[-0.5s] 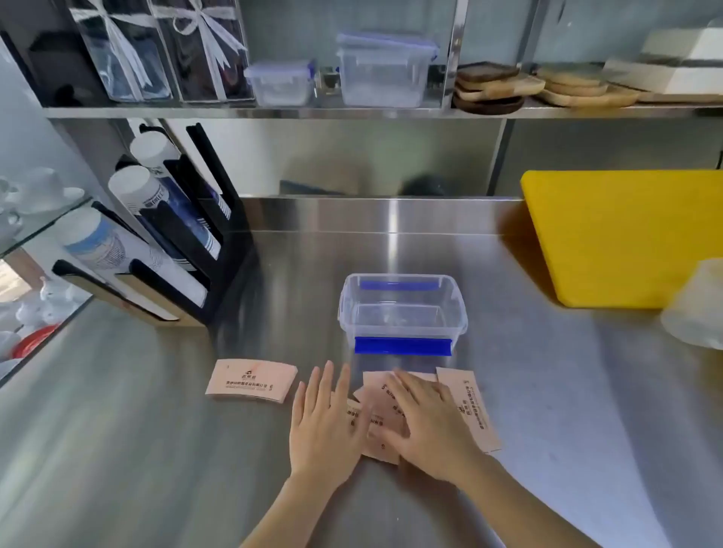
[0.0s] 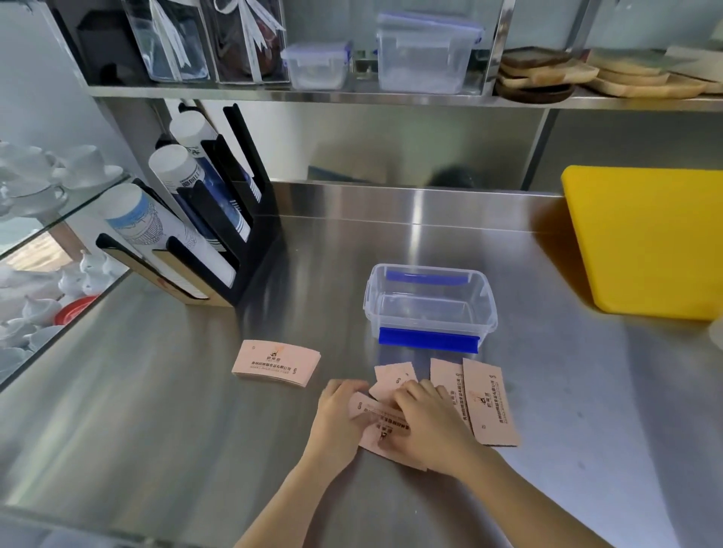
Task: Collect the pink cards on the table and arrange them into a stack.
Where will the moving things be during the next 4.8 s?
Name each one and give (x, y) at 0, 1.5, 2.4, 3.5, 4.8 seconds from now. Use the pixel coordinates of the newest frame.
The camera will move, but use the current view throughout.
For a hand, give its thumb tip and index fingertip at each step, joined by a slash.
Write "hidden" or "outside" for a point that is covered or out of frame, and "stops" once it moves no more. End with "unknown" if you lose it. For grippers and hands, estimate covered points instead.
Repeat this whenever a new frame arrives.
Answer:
pink card: (377, 414) (338, 375) (339, 374) (356, 357) hidden
pink card: (394, 379) (397, 392) (365, 380) hidden hidden
pink card: (386, 444) (386, 444) (386, 444) (372, 366) hidden
pink card: (448, 384) (448, 384) (448, 384) (448, 384) (433, 377)
left hand: (372, 415)/(375, 388) (309, 378)/(322, 374) (346, 377)/(353, 370) (327, 369)/(342, 359) (387, 380)/(379, 362)
right hand: (377, 430)/(386, 402) (390, 410)/(401, 363) (366, 383)/(366, 381) (385, 365)/(387, 364) (406, 380)/(417, 366)

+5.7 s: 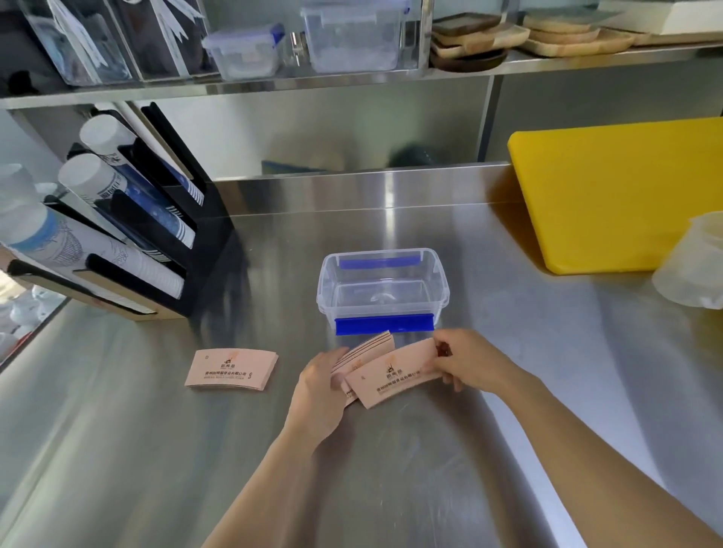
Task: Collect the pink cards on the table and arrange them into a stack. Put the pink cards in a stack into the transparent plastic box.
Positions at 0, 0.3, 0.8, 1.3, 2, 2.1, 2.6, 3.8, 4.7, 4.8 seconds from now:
stack of pink cards: (232, 369) (232, 369) (232, 369) (232, 369) (232, 369) (232, 369) (213, 367) (252, 364) (258, 367) (257, 360)
pink card: (394, 372) (373, 384) (369, 386) (361, 386) (252, 357) (237, 355) hidden hidden hidden hidden
left hand: (334, 371)/(346, 343) (356, 382)/(355, 357) (352, 391)/(335, 363) (333, 396)/(332, 392) (223, 366)/(220, 362) (208, 364)/(208, 362) (189, 363)/(188, 362) (246, 390)/(236, 356) (238, 394)/(234, 361) (237, 387)/(234, 355)
right hand: (423, 364)/(432, 363) (397, 376)/(400, 351) (401, 382)/(401, 373) (400, 378)/(393, 369) (299, 350)/(302, 343) (285, 347)/(286, 343) (258, 356)/(261, 354) (289, 372)/(293, 339) (299, 372)/(300, 345) (298, 362)/(303, 336)

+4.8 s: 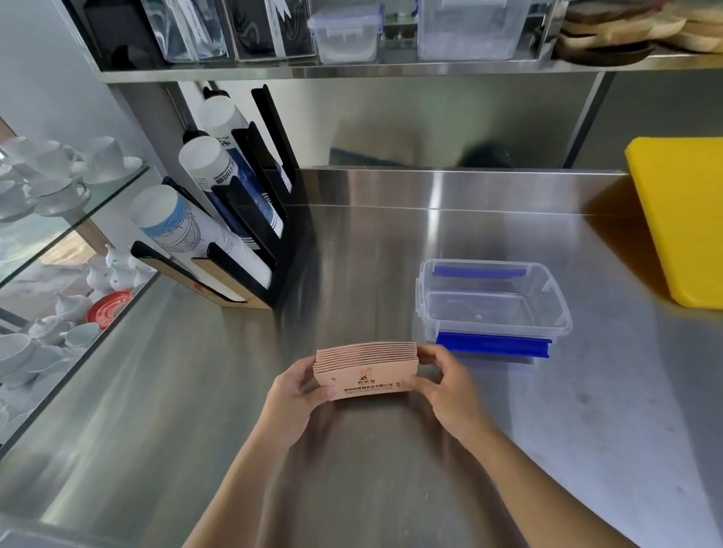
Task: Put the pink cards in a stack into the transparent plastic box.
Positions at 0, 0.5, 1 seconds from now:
stack of pink cards: (366, 371) (464, 290) (494, 283)
left hand: (335, 393)/(335, 359) (417, 289)/(392, 302) (453, 284)/(456, 288)
right hand: (402, 375)/(409, 349) (498, 304)/(514, 293) (531, 302)/(523, 292)

